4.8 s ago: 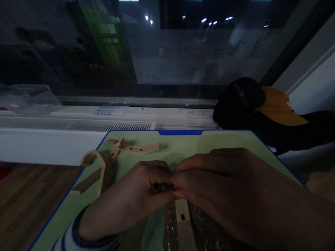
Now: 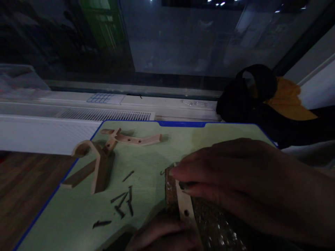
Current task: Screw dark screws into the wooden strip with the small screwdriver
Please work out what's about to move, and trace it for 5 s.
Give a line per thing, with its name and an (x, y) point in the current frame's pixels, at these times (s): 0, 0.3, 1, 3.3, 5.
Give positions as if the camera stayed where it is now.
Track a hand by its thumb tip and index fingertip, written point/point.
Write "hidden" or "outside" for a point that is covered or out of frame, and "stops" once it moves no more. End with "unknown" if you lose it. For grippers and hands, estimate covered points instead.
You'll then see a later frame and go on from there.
small black screwdriver: (183, 185) (189, 178) (189, 202) (194, 187) (192, 188)
right hand: (200, 189)/(177, 180) (193, 186)/(173, 174) (201, 202)/(174, 193) (217, 185)/(197, 182) (220, 192)/(182, 180)

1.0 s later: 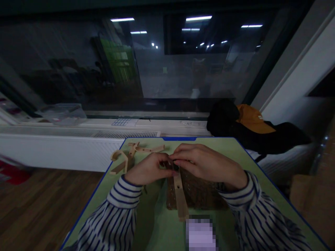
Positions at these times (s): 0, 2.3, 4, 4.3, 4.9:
dark screw: hidden (172, 165) (172, 163) (173, 164) (177, 171)
left hand: (176, 172)/(176, 167) (187, 216)/(179, 198) unknown
right hand: (178, 163)/(168, 163) (184, 157)/(178, 159) (185, 160)/(172, 158) (182, 161)/(172, 160) (182, 161)/(173, 161)

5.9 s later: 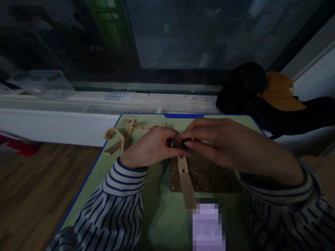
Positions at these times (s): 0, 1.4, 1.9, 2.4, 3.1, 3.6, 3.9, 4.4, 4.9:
left hand: (187, 154)/(182, 148) (185, 151)/(181, 150) (187, 152)/(183, 150) (185, 153)/(182, 154) (186, 152)/(181, 153) (185, 153)/(183, 154) (184, 154)/(182, 156) (184, 154)/(183, 154) (183, 155)/(181, 157)

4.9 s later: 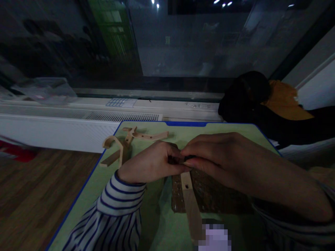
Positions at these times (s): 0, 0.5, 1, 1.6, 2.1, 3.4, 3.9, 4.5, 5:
left hand: (187, 169)/(185, 170) (188, 167)/(186, 166) (187, 168)/(185, 167) (189, 167)/(184, 168) (188, 167)/(187, 165) (177, 164)/(185, 161) (181, 181)/(185, 161) (186, 185)/(189, 167) (186, 183)/(185, 168)
right hand: (191, 162)/(183, 161) (192, 161)/(172, 153) (192, 158)/(186, 159) (192, 159)/(179, 159) (190, 161)/(183, 160) (191, 161)/(177, 158) (194, 163)/(184, 164) (189, 167)/(186, 169) (184, 166)/(182, 165)

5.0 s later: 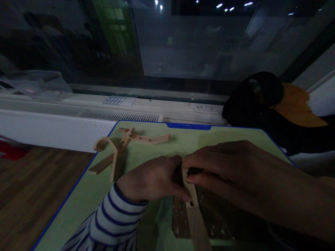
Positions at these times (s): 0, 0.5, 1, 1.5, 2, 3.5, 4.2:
left hand: (191, 200)/(189, 178) (197, 199)/(197, 189) (193, 201)/(191, 178) (200, 182)/(195, 178) (195, 179)/(188, 178) (198, 181)/(189, 177) (194, 180)/(193, 184)
right hand: (192, 183)/(188, 180) (198, 177)/(174, 171) (197, 179)/(191, 179) (202, 175)/(192, 172) (201, 178)/(188, 175) (200, 173)/(194, 173) (197, 178)/(190, 173)

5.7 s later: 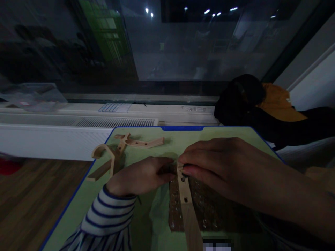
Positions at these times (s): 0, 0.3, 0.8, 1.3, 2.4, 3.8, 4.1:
small black screwdriver: hidden hidden (185, 163) (176, 171) (177, 168) (179, 172) (181, 170)
left hand: (173, 175)/(177, 174) (173, 169)/(174, 168) (187, 175)/(183, 179) (186, 178)/(182, 180) (184, 175)/(180, 175) (184, 179)/(178, 184) (182, 178)/(177, 182)
right hand: (187, 171)/(181, 168) (186, 170)/(180, 166) (185, 171)/(176, 165) (182, 176)/(176, 173) (182, 175)/(175, 169) (194, 176)/(178, 174) (188, 176)/(181, 174)

